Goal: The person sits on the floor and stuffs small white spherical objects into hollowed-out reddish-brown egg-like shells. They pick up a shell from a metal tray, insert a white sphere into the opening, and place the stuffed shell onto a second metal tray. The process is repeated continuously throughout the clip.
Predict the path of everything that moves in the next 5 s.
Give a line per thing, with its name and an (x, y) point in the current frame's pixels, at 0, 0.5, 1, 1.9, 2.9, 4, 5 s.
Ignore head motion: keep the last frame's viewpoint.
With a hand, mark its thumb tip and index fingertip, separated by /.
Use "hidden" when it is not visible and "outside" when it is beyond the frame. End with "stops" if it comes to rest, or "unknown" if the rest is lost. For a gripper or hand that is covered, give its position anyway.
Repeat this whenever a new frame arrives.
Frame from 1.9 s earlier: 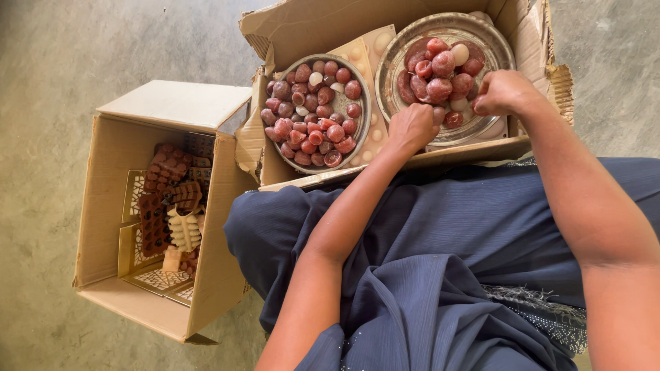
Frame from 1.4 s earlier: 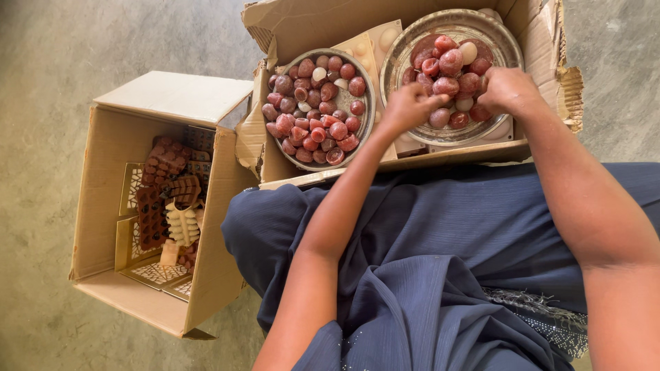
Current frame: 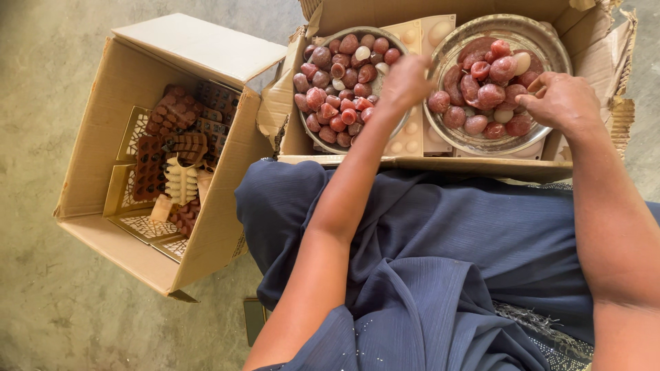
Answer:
white wax ball: (383, 68) hidden hidden hidden (448, 71) (448, 85) (455, 84)
small bunch of red shells: (398, 73) (403, 73) (402, 72) (439, 62) (453, 59) (449, 68) (458, 61)
left hand: (417, 81)/(422, 71) (403, 89)/(401, 51) (402, 87)/(401, 67) (432, 85)/(442, 48) (448, 74)/(456, 54) (427, 76)/(453, 58) (449, 67)/(456, 58)
right hand: (516, 101)/(531, 92) (510, 100)/(524, 90) (507, 102)/(519, 90) (507, 104)/(518, 94) (509, 103)/(520, 93) stops

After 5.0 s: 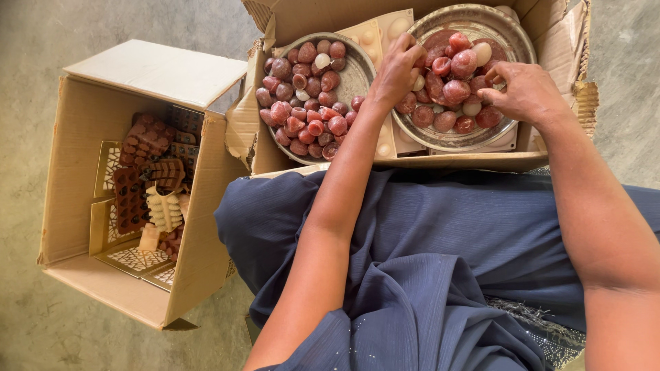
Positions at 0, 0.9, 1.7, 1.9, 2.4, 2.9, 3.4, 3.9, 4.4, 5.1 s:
white wax ball: (322, 61) hidden hidden hidden hidden hidden (358, 62) (369, 56) (460, 28) (451, 33)
small bunch of red shells: (420, 60) (393, 76) stops
handful of red shells: hidden (333, 51) (331, 54) (331, 56) (334, 53) (339, 52) (350, 60) (356, 63) (353, 66) (432, 72)
left hand: (414, 64)/(420, 54) (346, 77)/(340, 47) (363, 88)/(351, 51) (361, 90)/(354, 53) (361, 88)/(355, 60) (361, 83)/(358, 58) (368, 79)/(362, 53) (364, 71)/(364, 53) (355, 60)/(361, 47) (437, 53)/(438, 53)
right hand: (479, 93)/(490, 82) (478, 91)/(490, 78) (366, 81)/(358, 54) (369, 89)/(362, 62) (432, 49)/(439, 28) (445, 34)/(439, 21) (414, 36)/(411, 26) (378, 54)/(380, 47) (471, 21)/(467, 16) (440, 29)/(431, 26)

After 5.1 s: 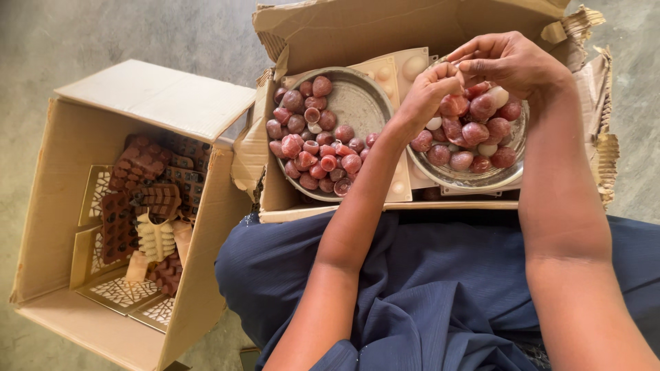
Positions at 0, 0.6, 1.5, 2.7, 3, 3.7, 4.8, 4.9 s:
handful of red shells: (453, 101) (417, 79) (428, 72) (421, 83) (421, 78) hidden hidden hidden
left hand: (459, 83)/(460, 83) (414, 60)/(418, 58) (419, 64)/(426, 54) (426, 63)/(426, 66) (422, 66)/(422, 56) (443, 65)/(437, 60) stops
right hand: (466, 61)/(455, 56) (493, 69)/(493, 60) (487, 69)/(486, 59) (515, 92)/(526, 76) (505, 83)/(505, 66) (494, 78)/(507, 66) (494, 63)/(505, 53) (499, 66)/(508, 52)

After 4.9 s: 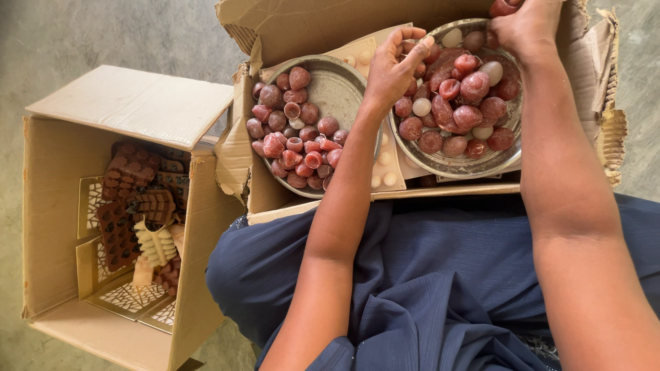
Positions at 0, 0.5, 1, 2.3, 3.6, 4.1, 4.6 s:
large red shell pieces: (503, 8) (500, 15) (498, 16) (521, 51) (502, 47) (531, 52) (531, 52)
left hand: (430, 42)/(425, 35) (430, 41)/(425, 34) (429, 41)/(425, 34) (432, 42)/(427, 34) (433, 40)/(428, 33) (431, 39)/(426, 32) (406, 48)/(406, 41)
right hand: (493, 31)/(502, 13) (490, 43)/(503, 20) (494, 41)/(494, 22) (532, 62)/(550, 69) (507, 53)/(518, 37) (520, 48)/(526, 38) (521, 95)/(535, 85)

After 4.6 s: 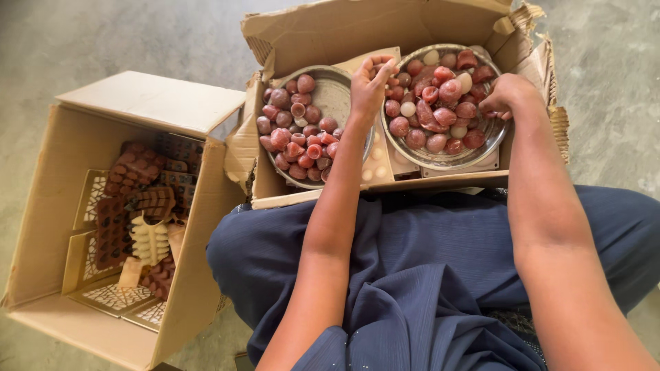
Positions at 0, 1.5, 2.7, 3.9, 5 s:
large handful of hollow red shells: (313, 145) (327, 132) (312, 116) (397, 95) (401, 95)
left hand: (389, 62)/(389, 59) (321, 147)/(323, 121) (292, 108)/(308, 95) (383, 83)/(392, 68) (392, 82)/(399, 68)
right hand: (483, 112)/(495, 105) (358, 148)/(349, 113) (328, 132)/(318, 108) (494, 87)/(498, 71) (489, 114)/(493, 99)

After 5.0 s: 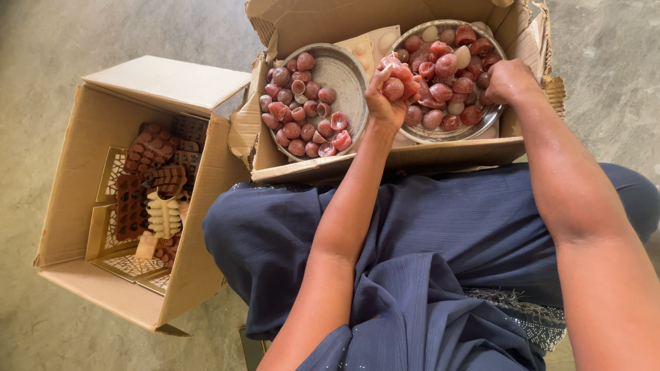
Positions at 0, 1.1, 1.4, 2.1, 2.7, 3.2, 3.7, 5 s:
large handful of hollow red shells: (397, 82) (400, 83) (401, 83) (407, 81) (418, 91) (419, 90) (418, 91) (425, 101)
left hand: (386, 68)/(395, 56) (390, 69)/(398, 55) (389, 69)/(397, 57) (399, 68)/(408, 55) (414, 68)/(426, 59) (407, 66)/(425, 58) (410, 70)/(427, 62) (428, 79)/(435, 76)
right hand: (487, 103)/(492, 88) (477, 93)/(485, 82) (480, 93)/(488, 85) (476, 91)/(485, 85) (476, 62)/(488, 50) (452, 68)/(454, 60) (471, 69)/(466, 56) (449, 93)/(456, 84)

